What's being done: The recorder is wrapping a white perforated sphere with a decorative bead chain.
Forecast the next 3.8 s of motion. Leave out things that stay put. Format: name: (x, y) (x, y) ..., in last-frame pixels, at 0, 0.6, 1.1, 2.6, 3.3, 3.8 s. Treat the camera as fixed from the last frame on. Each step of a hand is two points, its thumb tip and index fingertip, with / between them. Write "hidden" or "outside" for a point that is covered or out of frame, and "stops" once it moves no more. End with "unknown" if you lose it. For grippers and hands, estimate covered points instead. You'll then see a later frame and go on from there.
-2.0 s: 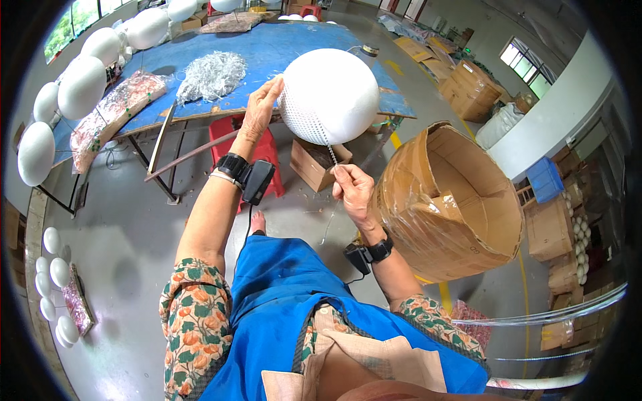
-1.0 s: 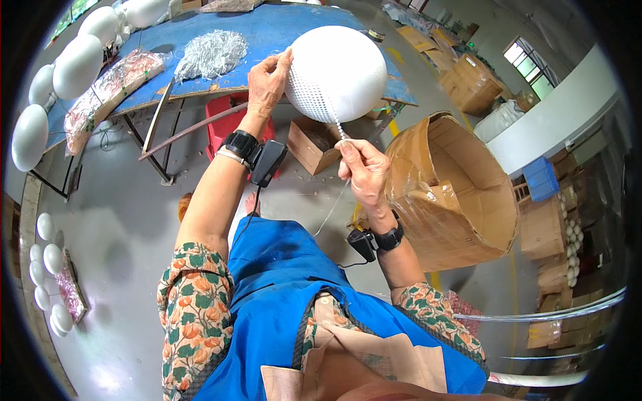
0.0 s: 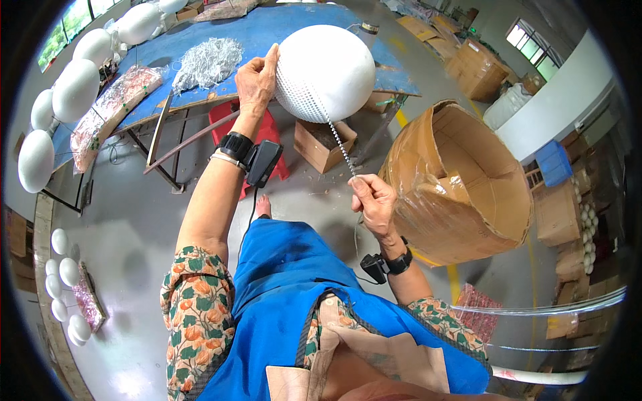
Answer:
silver bead chain: (338, 140) (332, 125) (337, 124) (330, 130) (337, 130) (332, 132)
left hand: (276, 51)/(271, 67) (284, 52)/(265, 56) (296, 72)/(285, 57) (298, 61)/(272, 56) (299, 69)/(273, 57) (307, 75)/(283, 63)
right hand: (355, 182)/(349, 185) (346, 154)/(340, 158) (344, 143)/(338, 149) (338, 159)/(332, 166) (347, 159)/(340, 164) (336, 151)/(330, 156)

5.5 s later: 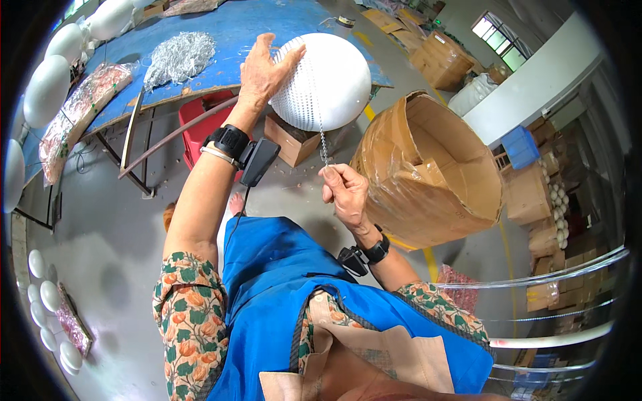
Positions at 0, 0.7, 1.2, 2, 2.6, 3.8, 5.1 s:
silver bead chain: (322, 135) (322, 130) (322, 133) (325, 134) (317, 124) (314, 127) (314, 121)
left hand: (300, 51)/(270, 36) (297, 52)/(278, 43) (299, 51)/(280, 41) (293, 43)/(282, 42) (292, 48)/(280, 43) (292, 37)/(280, 39) (288, 43)/(275, 41)
right hand: (327, 171)/(320, 177) (326, 157)/(317, 161) (328, 165)/(319, 170) (333, 165)/(327, 162) (324, 147)/(314, 151) (319, 146)/(312, 149) (321, 139)/(313, 144)

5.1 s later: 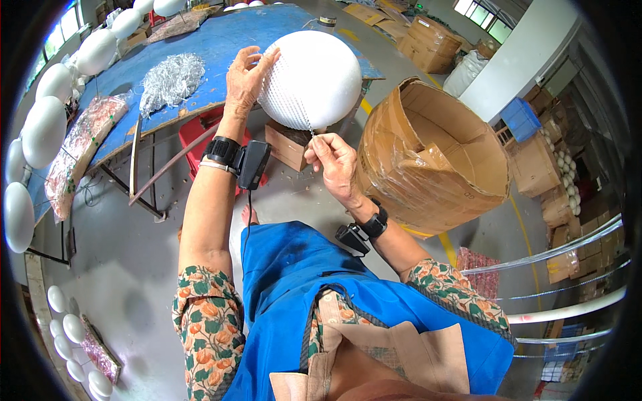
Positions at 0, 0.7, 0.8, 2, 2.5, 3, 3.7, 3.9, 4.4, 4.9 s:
white sphere: (310, 80) (309, 81) (309, 81) (310, 80) (310, 78) (310, 77) (307, 78) (314, 74) (304, 81) (299, 70)
silver bead chain: (310, 123) (310, 118) (310, 118) (308, 111) (309, 111) (309, 111) (307, 109) (313, 107) hidden hidden
left hand: (273, 52)/(261, 52) (274, 49)/(262, 57) (274, 49)/(262, 57) (271, 48)/(262, 58) (272, 48)/(263, 56) (271, 47)/(264, 58) (263, 46)/(263, 62) (267, 43)/(265, 60) (265, 84)/(246, 67) (301, 110)/(247, 77)
right hand: (318, 140)/(312, 145) (319, 134)/(313, 137) (319, 134)/(313, 137) (314, 125)/(309, 129) (315, 123)/(311, 128) (315, 124)/(312, 130) (312, 122)/(309, 127) (316, 121)/(314, 127) (306, 153)/(304, 150) (373, 157)/(370, 157)

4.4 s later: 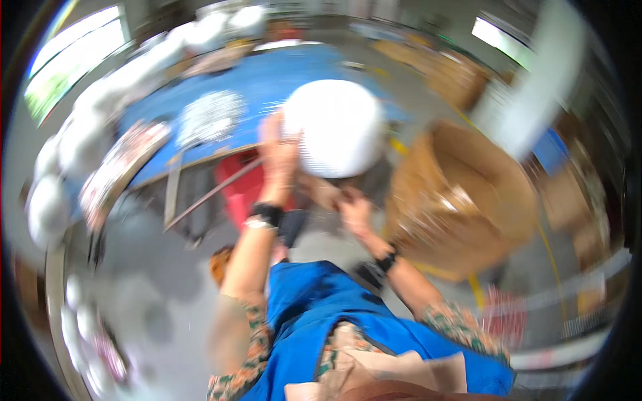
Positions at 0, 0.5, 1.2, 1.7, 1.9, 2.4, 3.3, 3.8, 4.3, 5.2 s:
white sphere: (333, 128) (329, 119) (325, 115) stops
left hand: (297, 131)/(278, 113) (330, 158)/(280, 124) (317, 175)/(283, 142) outside outside outside (248, 306)/(239, 289) (358, 236)/(355, 225) (369, 224)/(359, 217) (380, 224)/(370, 219)
right hand: (334, 196)/(333, 194) (399, 200)/(395, 201) (439, 221)/(436, 222) (422, 211)/(421, 212) (420, 209)/(419, 211) (431, 202)/(428, 202) (566, 241)/(566, 243) unknown

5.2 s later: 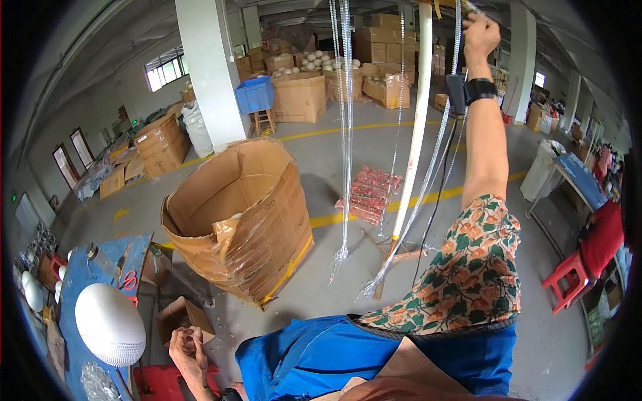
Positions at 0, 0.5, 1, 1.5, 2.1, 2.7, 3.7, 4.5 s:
silver bead chain: (462, 20) (367, 9) (284, 20) (235, 181) (203, 289) (200, 298) (243, 277) (233, 265)
left hand: (199, 330)/(194, 336) (203, 337)/(199, 342) (206, 345)/(203, 352) (220, 286)/(216, 288) (209, 321)/(211, 323) outside outside (248, 306)/(246, 298)
right hand: (478, 12)/(476, 15) outside (244, 74)/(245, 72) (219, 173)/(221, 181) (211, 251)/(214, 258) (246, 166)/(247, 172) (223, 178)/(223, 185) (199, 228)/(180, 215)

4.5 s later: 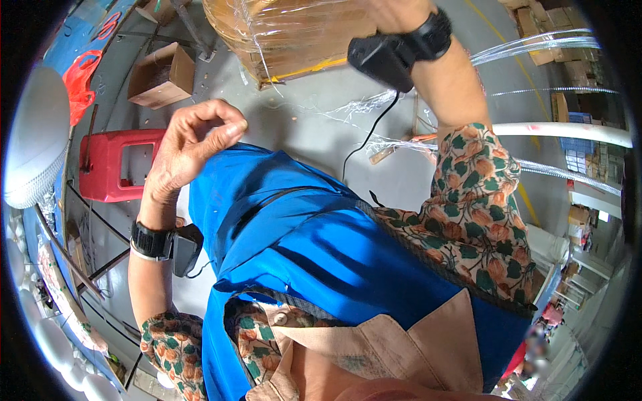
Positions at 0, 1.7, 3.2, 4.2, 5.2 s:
silver bead chain: (253, 40) (301, 93) (204, 152) (123, 153) (108, 178)
left hand: (236, 125)/(241, 103) (102, 104)/(114, 94) (109, 238)/(113, 229) (119, 162)/(125, 144) (98, 187)/(100, 172)

